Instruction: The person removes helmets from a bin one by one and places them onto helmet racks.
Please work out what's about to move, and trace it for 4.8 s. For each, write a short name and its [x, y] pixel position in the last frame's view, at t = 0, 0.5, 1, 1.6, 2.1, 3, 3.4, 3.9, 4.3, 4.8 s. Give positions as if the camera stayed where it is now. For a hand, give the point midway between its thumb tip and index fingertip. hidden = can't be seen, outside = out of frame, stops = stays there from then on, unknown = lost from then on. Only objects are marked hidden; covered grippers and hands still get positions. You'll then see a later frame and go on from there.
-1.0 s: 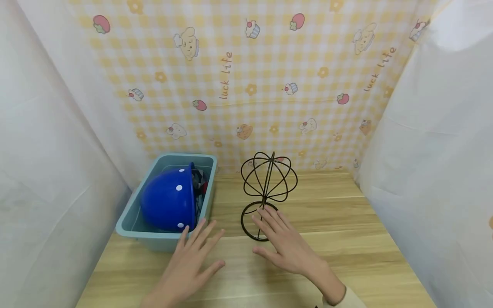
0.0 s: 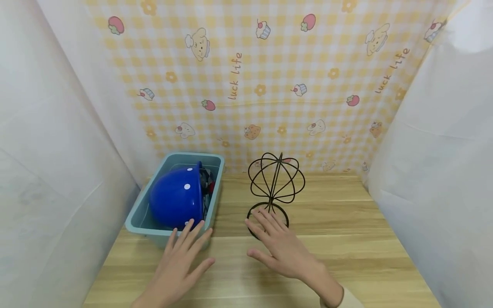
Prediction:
left hand: [210, 246] [198, 244] [189, 242] [176, 239] [157, 227] [131, 208] [134, 202] stops
right hand: [243, 237] [238, 237] [230, 238] [218, 233] [212, 228] [201, 206] [196, 188] [187, 182] [186, 175] [187, 176]

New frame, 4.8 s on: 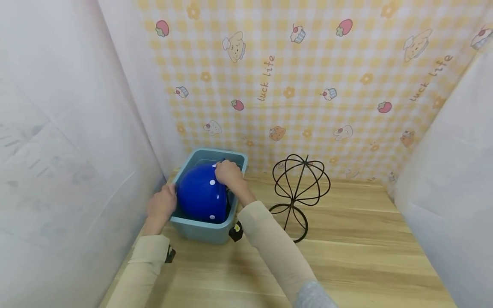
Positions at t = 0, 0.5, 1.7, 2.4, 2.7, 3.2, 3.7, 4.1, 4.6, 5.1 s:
blue hard hat: [203, 193] [204, 183] [210, 173] [253, 162] [272, 157] [296, 157] [307, 159] [307, 162] [306, 171] [306, 180]
right hand: [215, 171] [225, 160] [249, 157] [299, 151] [315, 153] [339, 161] [347, 169] [347, 174] [344, 183] [340, 192]

